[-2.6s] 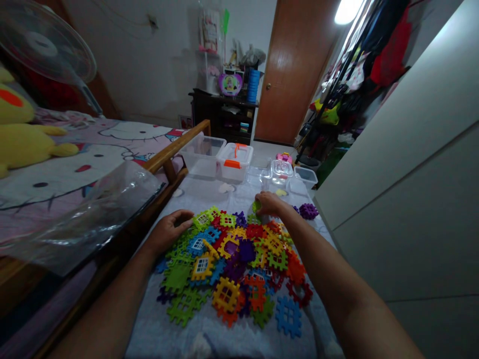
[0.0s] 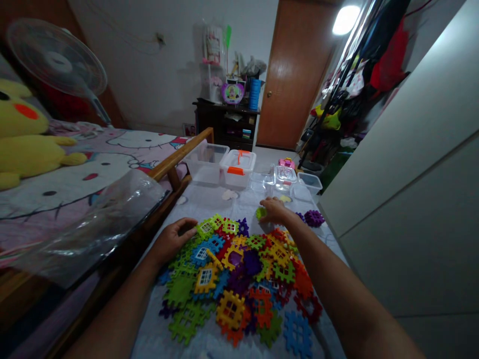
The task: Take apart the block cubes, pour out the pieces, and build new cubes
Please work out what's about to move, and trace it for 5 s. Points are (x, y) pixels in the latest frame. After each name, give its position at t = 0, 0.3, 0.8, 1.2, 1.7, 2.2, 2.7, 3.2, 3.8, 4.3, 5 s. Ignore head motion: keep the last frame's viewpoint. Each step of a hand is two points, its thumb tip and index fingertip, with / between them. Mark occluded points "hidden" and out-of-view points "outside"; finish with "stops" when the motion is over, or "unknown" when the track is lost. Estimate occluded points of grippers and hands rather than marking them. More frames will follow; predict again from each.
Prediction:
lime green window tile: (230, 227) (230, 227) (230, 227) (229, 225) (251, 226) (256, 239) (256, 239) (256, 239) hidden hidden hidden
lime green lattice tile: (216, 220) (216, 220) (216, 220) (216, 220) (216, 220) (217, 223) (218, 221) (247, 221) (260, 232) stops
left hand: (200, 230)/(198, 226) (200, 230)/(198, 226) (199, 229)/(198, 226) (199, 230)/(198, 226) (198, 231)/(199, 227) (211, 220)/(209, 219) (217, 220)/(214, 219) (245, 216)/(249, 215) (262, 239)/(255, 234) (254, 243)/(257, 235) (256, 240)/(254, 231)
right hand: (261, 222)/(260, 208) (263, 221)/(259, 210) (245, 227)/(241, 213) (233, 235)/(230, 228) (257, 226)/(249, 219) (261, 235)/(258, 227) (280, 234)/(276, 229) (283, 232)/(281, 228) (289, 227)/(286, 225) stops

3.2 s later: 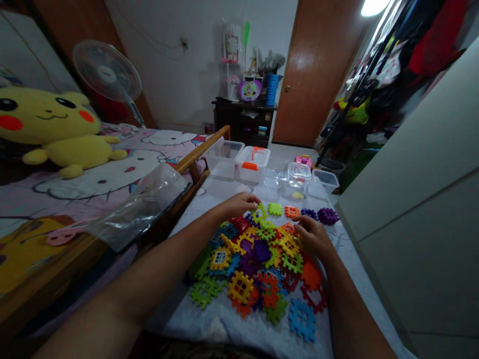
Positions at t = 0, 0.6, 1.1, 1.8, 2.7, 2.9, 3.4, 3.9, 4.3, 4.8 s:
lime green lattice tile: (259, 212) (271, 224) (271, 225) (272, 224) (278, 209) stops
left hand: (257, 208)/(260, 208) (273, 231)/(266, 226) (265, 233)/(268, 227) (266, 231)/(265, 223) (276, 218)/(276, 206) (276, 217)/(275, 205) (273, 216)/(274, 206) (271, 216)/(275, 195) (230, 210)/(225, 201) (213, 211)/(211, 209)
right hand: (294, 225)/(291, 222) (299, 221)/(297, 219) (299, 222)/(297, 219) (301, 221)/(300, 220) (305, 220)/(303, 219) (304, 220)/(303, 219) (313, 218)/(310, 217) (312, 222)/(312, 225) (296, 232)/(306, 225) (297, 246)/(294, 233)

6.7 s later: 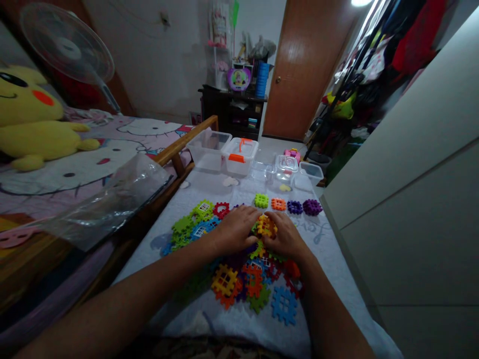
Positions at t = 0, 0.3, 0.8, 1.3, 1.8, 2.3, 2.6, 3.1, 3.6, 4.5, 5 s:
yellow square frame tile: (263, 225) (264, 226) (262, 225) (247, 195) (249, 197) (249, 197) (248, 198) stops
left hand: (255, 238)/(264, 218) (258, 233)/(263, 219) (256, 234)/(264, 216) (242, 203)/(245, 193) (243, 206)/(247, 192) (244, 205)/(246, 196) (241, 205)/(246, 196) (242, 205)/(246, 196) (242, 206)/(247, 192) (199, 205)/(197, 203) (202, 211)/(201, 205)
right hand: (266, 235)/(262, 216) (263, 233)/(263, 207) (263, 234)/(262, 219) (277, 218)/(278, 206) (281, 216)/(279, 207) (281, 217)/(279, 209) (283, 216)/(281, 208) (307, 205)/(307, 201) (288, 215)/(286, 213) (261, 233)/(252, 221) (267, 238)/(263, 234)

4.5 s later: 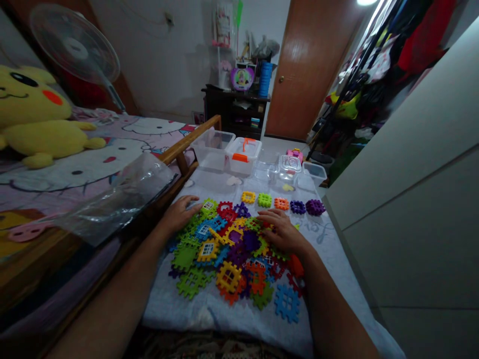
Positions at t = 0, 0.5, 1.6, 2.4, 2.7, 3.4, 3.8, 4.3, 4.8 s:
green lattice tile: hidden hidden (281, 246) (283, 244) (278, 245) (269, 230) (267, 224) (267, 227) (230, 189)
left hand: (204, 204)/(201, 201) (206, 209)/(205, 204) (207, 213)/(204, 204) (206, 214)/(204, 204) (206, 213)/(204, 204) (203, 210)/(200, 201) (245, 226)/(250, 208) (260, 237)/(264, 224) (223, 197)/(230, 186)
right hand: (264, 232)/(255, 220) (270, 237)/(266, 233) (284, 244)/(283, 231) (287, 255)/(285, 239) (281, 257)/(281, 243) (270, 240)/(267, 222) (269, 235)/(267, 218) (268, 235)/(268, 217) (280, 219)/(281, 206)

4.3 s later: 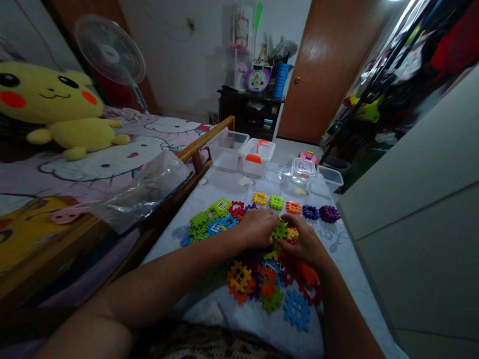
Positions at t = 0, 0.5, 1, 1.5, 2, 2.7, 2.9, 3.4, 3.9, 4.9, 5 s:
green lattice tile: (280, 230) (244, 189) (247, 194) stops
lime green window tile: (222, 206) (222, 206) (222, 206) (222, 206) (222, 206) (222, 206) (222, 206) (222, 206) (222, 206) (242, 211) (243, 212)
left hand: (272, 239)/(276, 227) (236, 196)/(243, 187) (238, 201)/(246, 193) (238, 199)/(245, 194) (236, 201)/(246, 191) (221, 201)/(228, 195) (221, 206)/(227, 201) (234, 200)/(235, 198) (213, 212)/(222, 203) (241, 208)/(244, 209) (243, 211)/(245, 212)
right hand: (280, 238)/(281, 220) (293, 223)/(294, 210) (295, 223)/(295, 212) (294, 223)/(294, 212) (294, 223)/(293, 214) (292, 224)/(291, 215) (290, 225)/(289, 216) (291, 225)/(290, 215) (290, 226)/(289, 217) (288, 228)/(285, 219) (288, 228)/(285, 219)

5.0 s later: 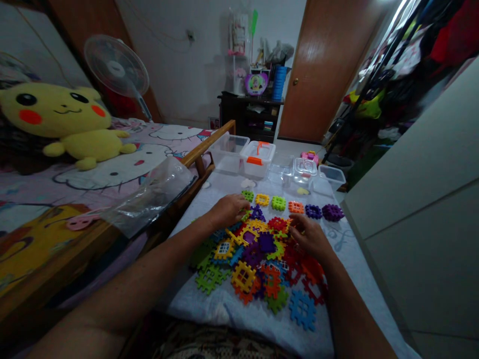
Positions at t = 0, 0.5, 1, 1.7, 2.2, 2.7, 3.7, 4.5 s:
lime green window tile: (245, 213) (243, 214) (240, 212) (242, 213) (277, 197) (281, 202) stops
left hand: (245, 213)/(248, 213) (240, 221)/(249, 211) (233, 218)/(246, 208) (234, 219)/(250, 211) (271, 204)/(281, 191) (277, 208)/(285, 197) (236, 206)/(242, 205) (240, 213)/(246, 206)
right hand: (291, 227)/(287, 219) (292, 227)/(288, 219) (292, 227)/(288, 219) (293, 225)/(291, 218) (301, 220)/(298, 217) (301, 221)/(298, 217) (291, 225)/(286, 221) (285, 232)/(279, 226)

